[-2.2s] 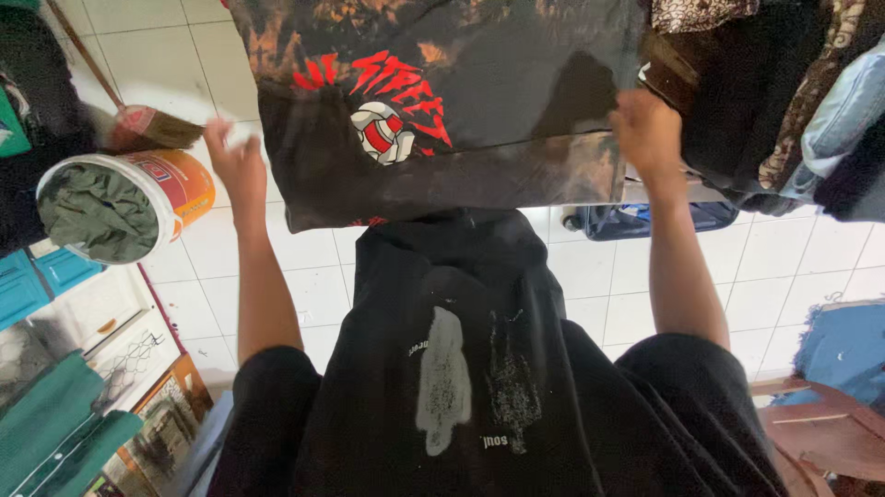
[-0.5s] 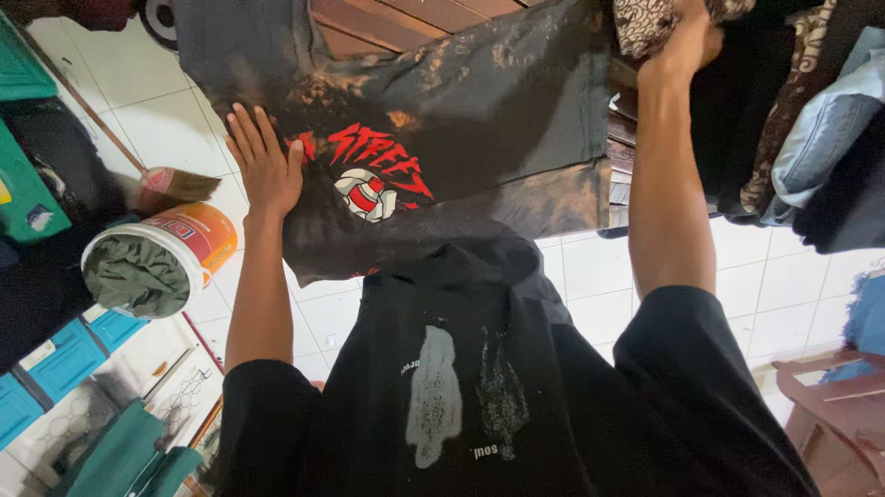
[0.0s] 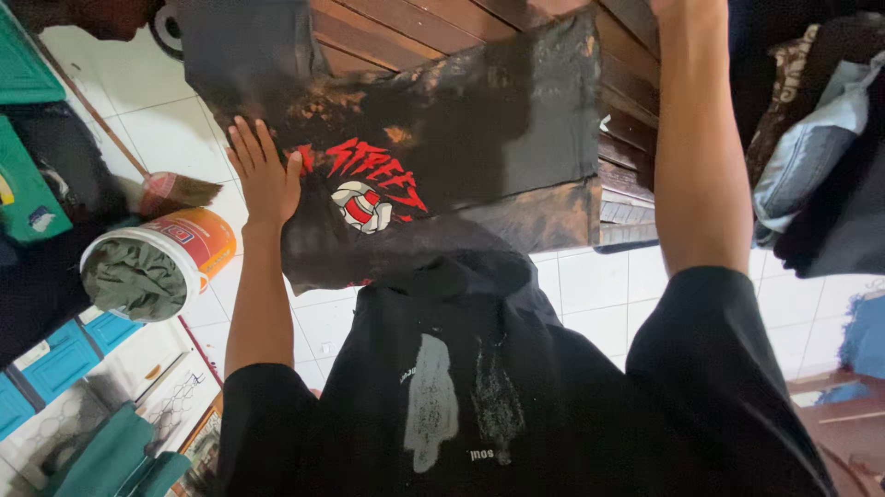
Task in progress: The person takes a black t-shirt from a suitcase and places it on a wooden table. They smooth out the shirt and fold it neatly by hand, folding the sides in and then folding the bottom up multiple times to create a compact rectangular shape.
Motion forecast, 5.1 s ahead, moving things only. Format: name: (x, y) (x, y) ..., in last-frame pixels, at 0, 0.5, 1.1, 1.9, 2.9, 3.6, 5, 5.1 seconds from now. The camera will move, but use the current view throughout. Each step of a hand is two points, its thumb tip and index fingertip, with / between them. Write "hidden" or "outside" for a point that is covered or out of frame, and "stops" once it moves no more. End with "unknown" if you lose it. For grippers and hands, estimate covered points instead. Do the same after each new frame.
black bleach-dyed t-shirt with red print: (422, 155) (416, 156) (430, 152) (436, 172) (440, 173) (438, 145) (449, 163) (451, 168)
left hand: (296, 153)/(256, 123) (304, 159)/(262, 125) (317, 140)/(283, 106) (287, 261)/(284, 261) (295, 302)/(270, 293) (301, 169)/(279, 133) (297, 277)/(285, 261) (301, 279)/(286, 263)
right hand: (681, 8)/outside (592, 13)/outside (564, 89)/(590, 40) (608, 234)/(635, 212) (577, 239)/(587, 225) (361, 181)/(351, 138) (394, 235)/(387, 234) (393, 244)/(390, 233)

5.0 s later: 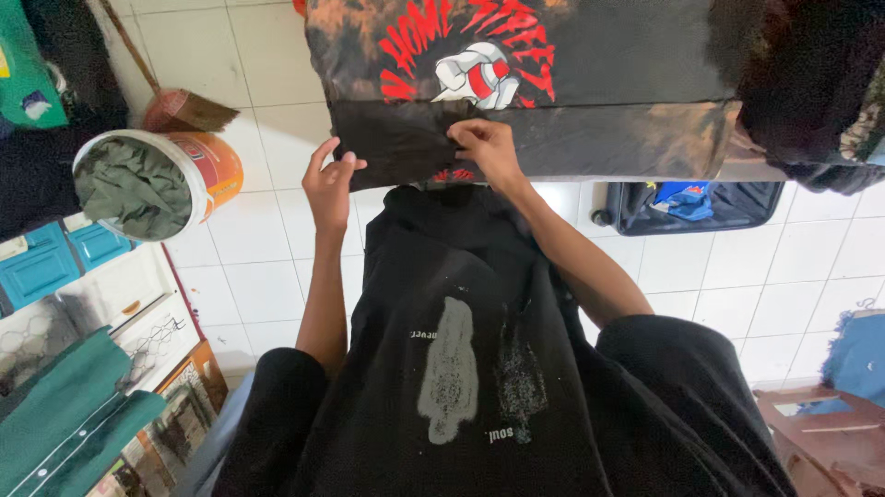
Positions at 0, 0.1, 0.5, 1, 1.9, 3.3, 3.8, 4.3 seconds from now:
black bleach-dyed t-shirt with red print: (526, 69) (525, 76) (522, 89) (529, 103) (539, 78) (504, 12) (495, 19) (507, 1)
left hand: (352, 156)/(339, 138) (354, 160)/(339, 142) (371, 192)/(334, 144) (406, 166)/(390, 119) (406, 145)/(369, 111) outside outside outside
right hand: (459, 134)/(451, 131) (456, 144)/(454, 131) (469, 154)/(467, 140) (432, 197)/(427, 156) (652, 146)/(691, 110) outside unknown

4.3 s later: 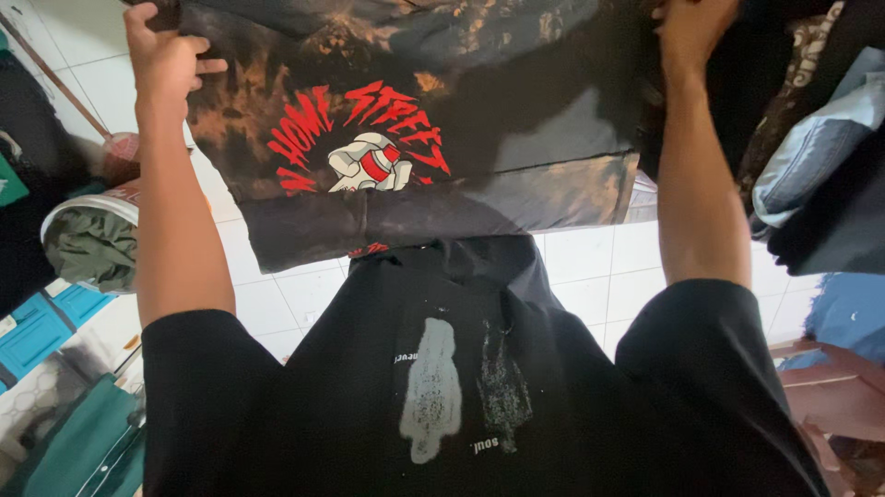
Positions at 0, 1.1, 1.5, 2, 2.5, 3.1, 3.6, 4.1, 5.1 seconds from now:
black bleach-dyed t-shirt with red print: (429, 117) (443, 184) (461, 194) (459, 193) (452, 202) (460, 202) (462, 204) (464, 203) (462, 190)
left hand: (198, 43)/(156, 7) (203, 158)/(173, 130) (241, 197)/(220, 172) (257, 224)/(237, 200) (255, 234)/(246, 208) (279, 210)/(242, 186) (278, 253)/(269, 227) (285, 159)/(271, 147) (416, 224)/(411, 196)
right hand: outside (676, 88)/(683, 84) (659, 133)/(689, 118) (658, 150)/(672, 135) (658, 166)/(673, 151) (349, 150)/(361, 110) (424, 276)/(413, 277) (615, 157)/(616, 155) (566, 190)/(564, 170)

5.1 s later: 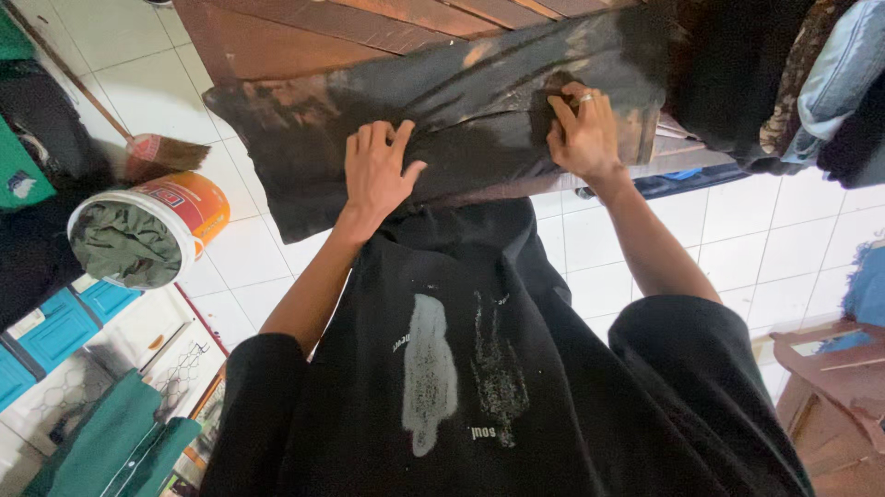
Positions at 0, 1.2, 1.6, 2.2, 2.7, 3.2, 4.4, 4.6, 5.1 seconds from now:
left hand: (410, 157)/(402, 125) (388, 153)/(391, 145) (383, 174)/(405, 143) (396, 161)/(413, 139) (399, 132)/(402, 92) (394, 164)/(380, 86) (440, 129)/(443, 77) (457, 122)/(480, 67) (447, 132)/(485, 90)
right hand: (567, 119)/(563, 97) (629, 97)/(625, 86) (644, 111)/(652, 93) (655, 87)/(685, 69) (506, 118)/(513, 82) (553, 118)/(573, 78) (544, 89)/(560, 62) (553, 104)/(585, 65) (572, 116)/(596, 82)

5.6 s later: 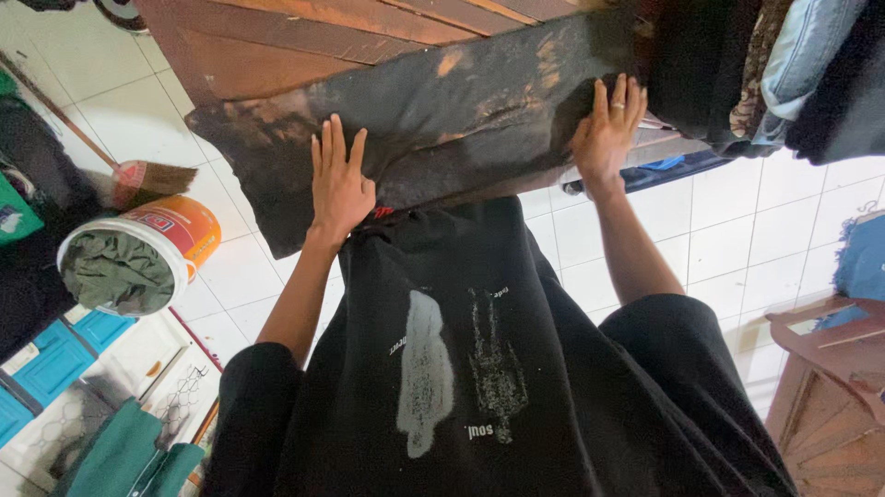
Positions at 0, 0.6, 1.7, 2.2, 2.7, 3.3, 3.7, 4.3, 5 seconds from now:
black bleach-dyed t-shirt with red print: (429, 127) (420, 134) (411, 141) (410, 148) (405, 150) (425, 135) (424, 132) (414, 147) (422, 135)
left hand: (360, 175)/(359, 128) (276, 201)/(274, 169) (305, 272)/(300, 266) (296, 256)/(300, 247) (281, 268)/(283, 256) (241, 155)/(228, 144) (237, 143)/(196, 117) (282, 166)/(238, 134) (246, 181)/(249, 176)
right hand: (593, 119)/(599, 85) (557, 143)/(555, 114) (396, 224)/(389, 205) (390, 239)/(371, 227) (373, 239)/(368, 233) (341, 120)/(351, 88) (359, 118)/(359, 83) (333, 173)/(312, 136) (357, 188)/(348, 132)

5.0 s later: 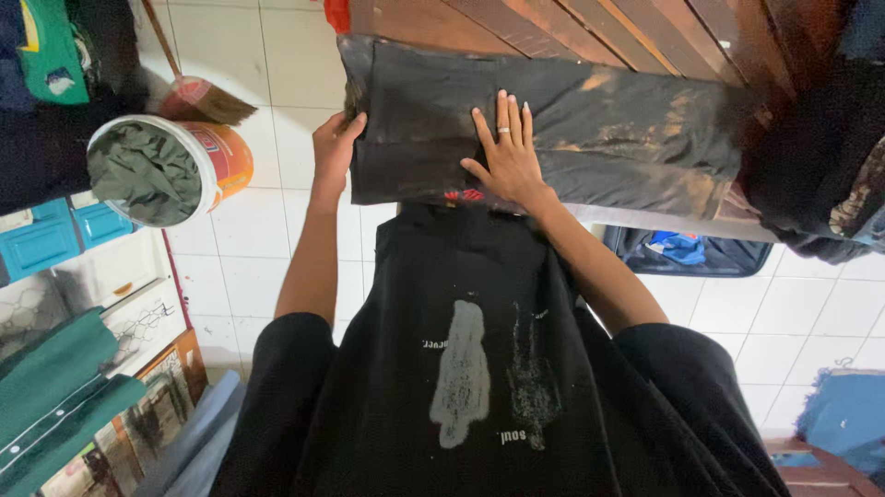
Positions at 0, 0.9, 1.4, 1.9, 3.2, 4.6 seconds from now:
black bleach-dyed t-shirt with red print: (539, 135) (537, 122) (540, 124) (540, 121) (520, 120) (511, 135)
left hand: (360, 114)/(359, 112) (354, 165)/(354, 145) (354, 63)/(359, 53) (342, 98)/(338, 83) (365, 155)/(340, 132) (330, 182)/(295, 132)
right hand: (462, 160)/(477, 106) (471, 149)/(487, 97) (471, 151)/(490, 100) (471, 150)/(489, 99) (434, 66)/(438, 60) (454, 146)/(455, 131)

